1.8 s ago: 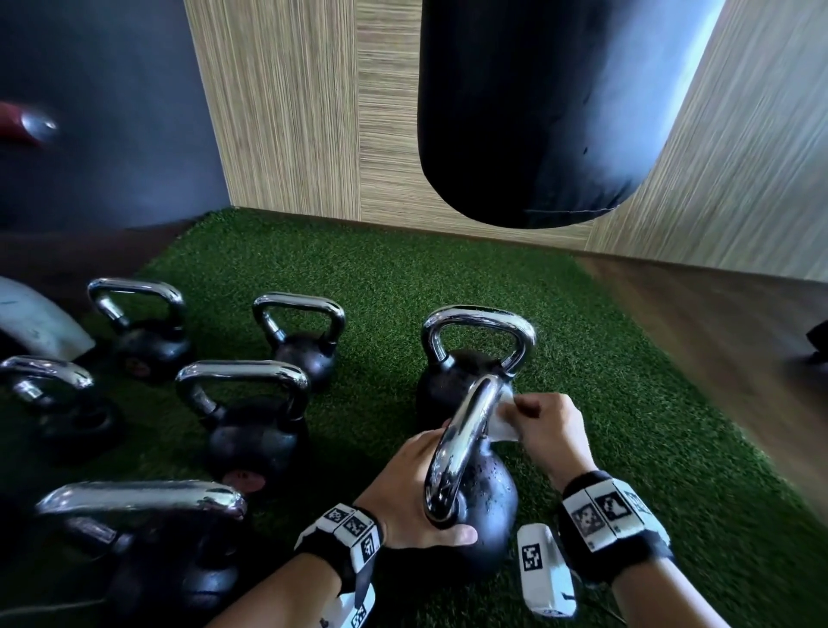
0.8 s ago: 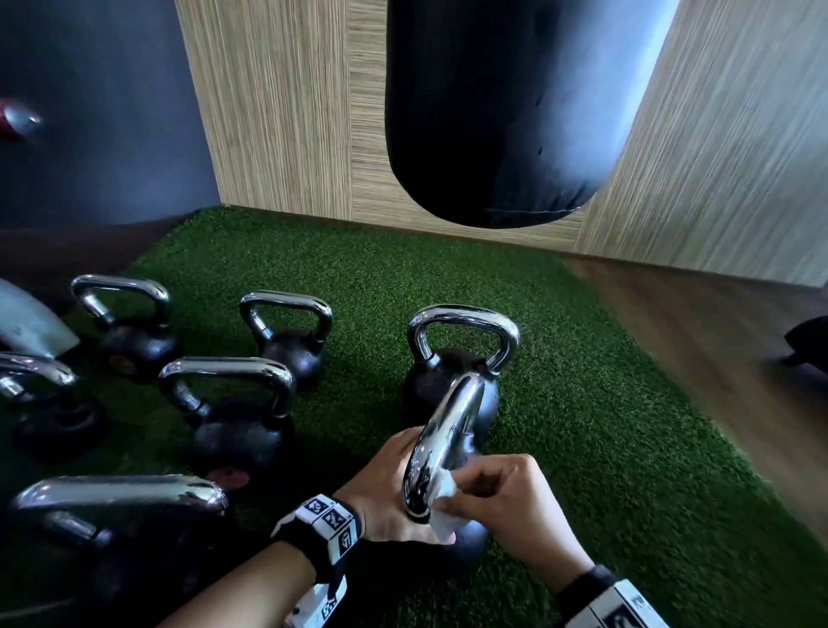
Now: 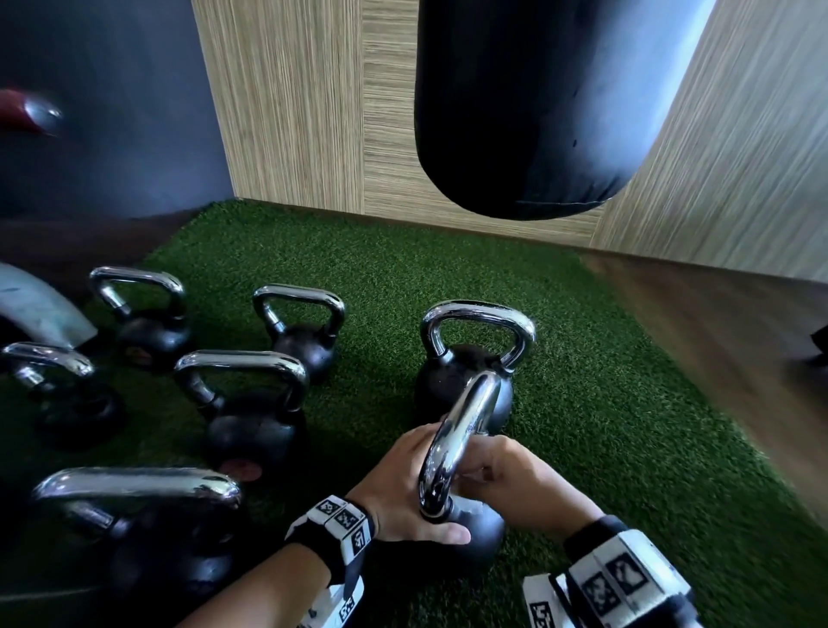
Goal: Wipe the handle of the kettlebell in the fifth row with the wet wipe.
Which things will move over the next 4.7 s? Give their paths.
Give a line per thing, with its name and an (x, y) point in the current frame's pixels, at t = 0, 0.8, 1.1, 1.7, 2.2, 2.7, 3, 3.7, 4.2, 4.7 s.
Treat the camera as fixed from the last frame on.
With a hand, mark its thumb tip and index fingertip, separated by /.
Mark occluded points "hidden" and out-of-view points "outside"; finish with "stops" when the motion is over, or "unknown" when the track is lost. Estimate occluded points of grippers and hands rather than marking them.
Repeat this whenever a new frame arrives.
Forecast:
white wet wipe: (461, 495) (469, 462) (489, 415) (496, 406) (490, 428) (504, 376) (522, 377) (568, 379) (604, 381) (532, 297)
larger black kettlebell with chrome handle: (454, 482) (456, 483) (460, 481) (460, 482) (462, 483) (460, 479) (457, 481) (474, 487) (485, 483) (485, 483)
left hand: (464, 533)/(456, 426) (469, 535)/(464, 427) (467, 532)/(459, 425) (465, 532)/(459, 427) (467, 531)/(460, 426) (426, 420)/(444, 393) (473, 455)/(472, 415) (446, 426)/(522, 396) (411, 360)/(409, 340) (468, 359)/(453, 343)
right hand: (449, 483)/(439, 477) (446, 474)/(457, 449) (470, 424)/(494, 413) (484, 411)/(494, 411) (473, 432)/(493, 424) (485, 387)/(474, 374) (481, 396)/(470, 379) (549, 442)/(541, 438) (594, 398)/(574, 361) (528, 303)/(521, 285)

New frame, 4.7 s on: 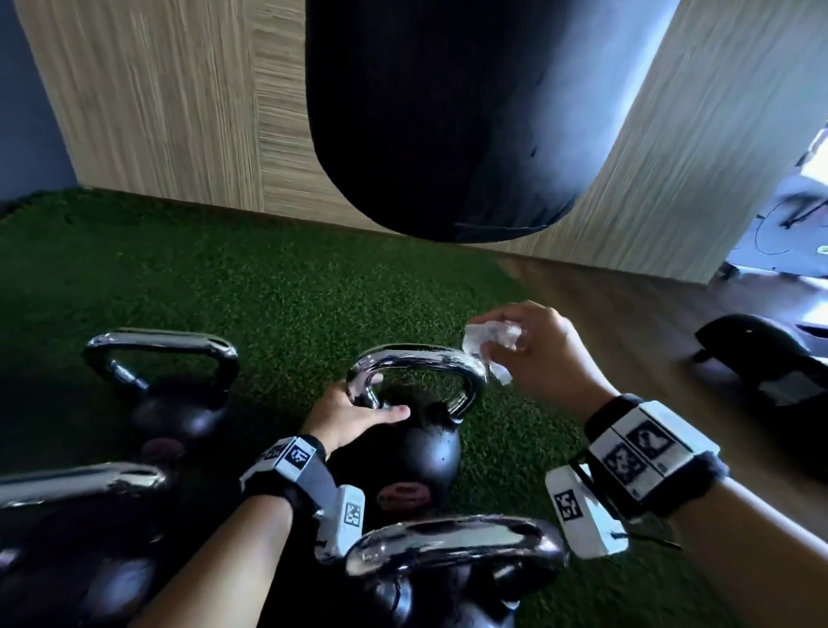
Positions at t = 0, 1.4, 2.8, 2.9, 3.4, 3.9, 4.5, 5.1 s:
white wet wipe: (490, 343) (479, 369) (475, 364) (459, 345) (425, 323) (425, 350) (352, 364) (350, 397)
left hand: (410, 416)/(388, 390) (400, 421)/(390, 398) (392, 336)/(396, 331) (414, 305)/(430, 306) (412, 314)/(419, 299) (418, 338)/(412, 344) (339, 359)/(346, 367) (371, 406)/(352, 429)
right hand: (486, 350)/(476, 328) (478, 368)/(476, 345) (482, 370)/(477, 350) (463, 346)/(462, 330) (465, 348)/(466, 299) (440, 431)/(443, 416) (440, 430)/(438, 396) (438, 433)/(439, 399)

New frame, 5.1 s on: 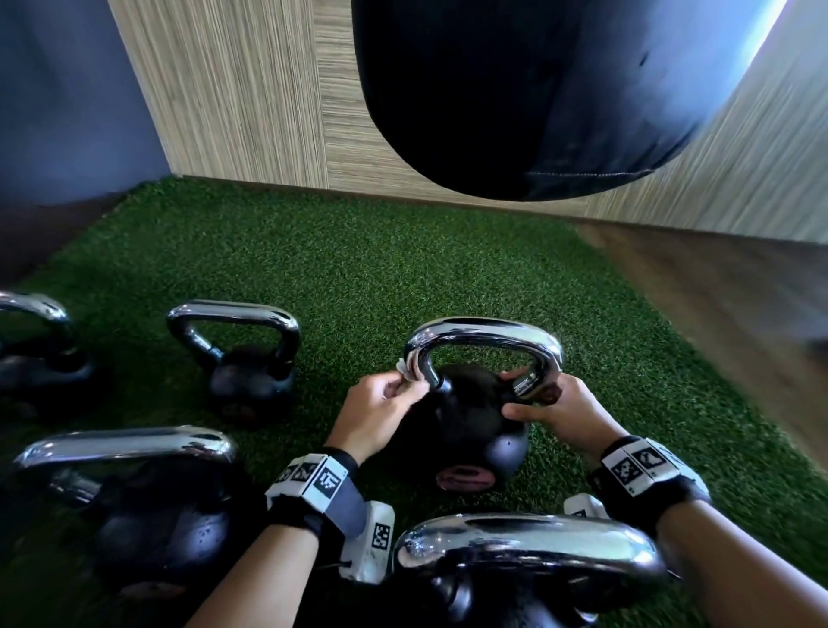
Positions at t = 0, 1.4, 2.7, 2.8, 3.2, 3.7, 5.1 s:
white wet wipe: (408, 373) (466, 329) (496, 405) (493, 420) (471, 411) (476, 295) (497, 358)
left hand: (430, 383)/(410, 406) (461, 328)/(450, 345) (487, 410)/(485, 396) (483, 425)/(482, 412) (474, 413)/(466, 403) (476, 297)/(474, 295) (486, 444)/(481, 361)
right hand: (503, 416)/(504, 379) (459, 398)/(466, 376) (459, 397)/(459, 367) (461, 397)/(463, 377) (472, 402)/(466, 388) (498, 324)/(490, 267) (496, 362)/(496, 347)

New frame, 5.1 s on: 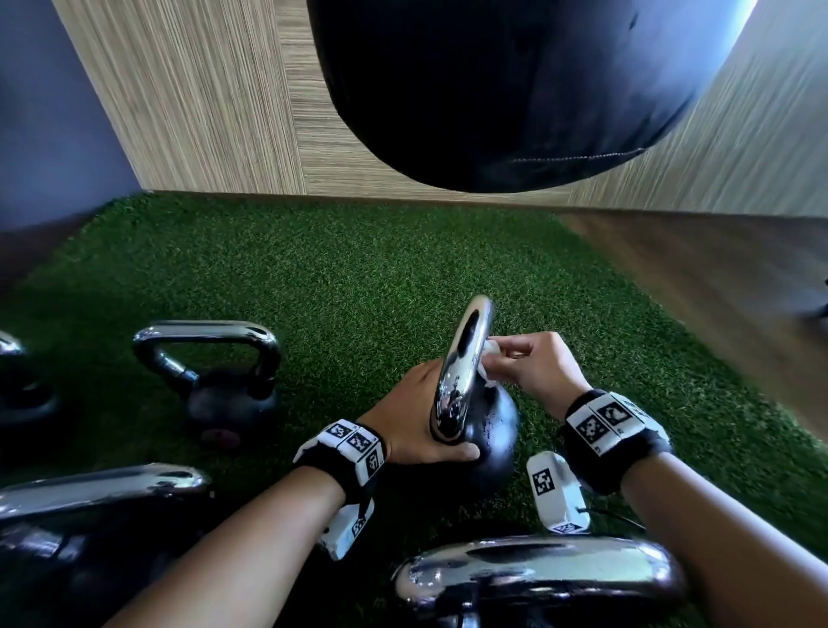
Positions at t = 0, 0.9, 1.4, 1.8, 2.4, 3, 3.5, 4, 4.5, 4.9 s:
white wet wipe: (489, 357) (500, 319) (480, 344) (480, 410) (484, 396) (471, 413) (476, 397) (480, 369) (494, 332) (495, 324)
left hand: (484, 451)/(473, 363) (480, 452)/(462, 370) (478, 451)/(449, 362) (479, 464)/(455, 365) (482, 468)/(464, 376) (482, 460)/(472, 386) (466, 460)/(478, 396) (480, 461)/(462, 370) (478, 462)/(447, 363) (478, 463)/(447, 365)
right hand: (489, 362)/(487, 347) (503, 317)/(498, 303) (500, 347)/(480, 333) (483, 409)/(487, 399) (478, 404)/(479, 385) (453, 402)/(454, 415) (476, 409)/(459, 406) (473, 381)/(466, 361) (479, 342)/(488, 333) (491, 329)/(487, 330)

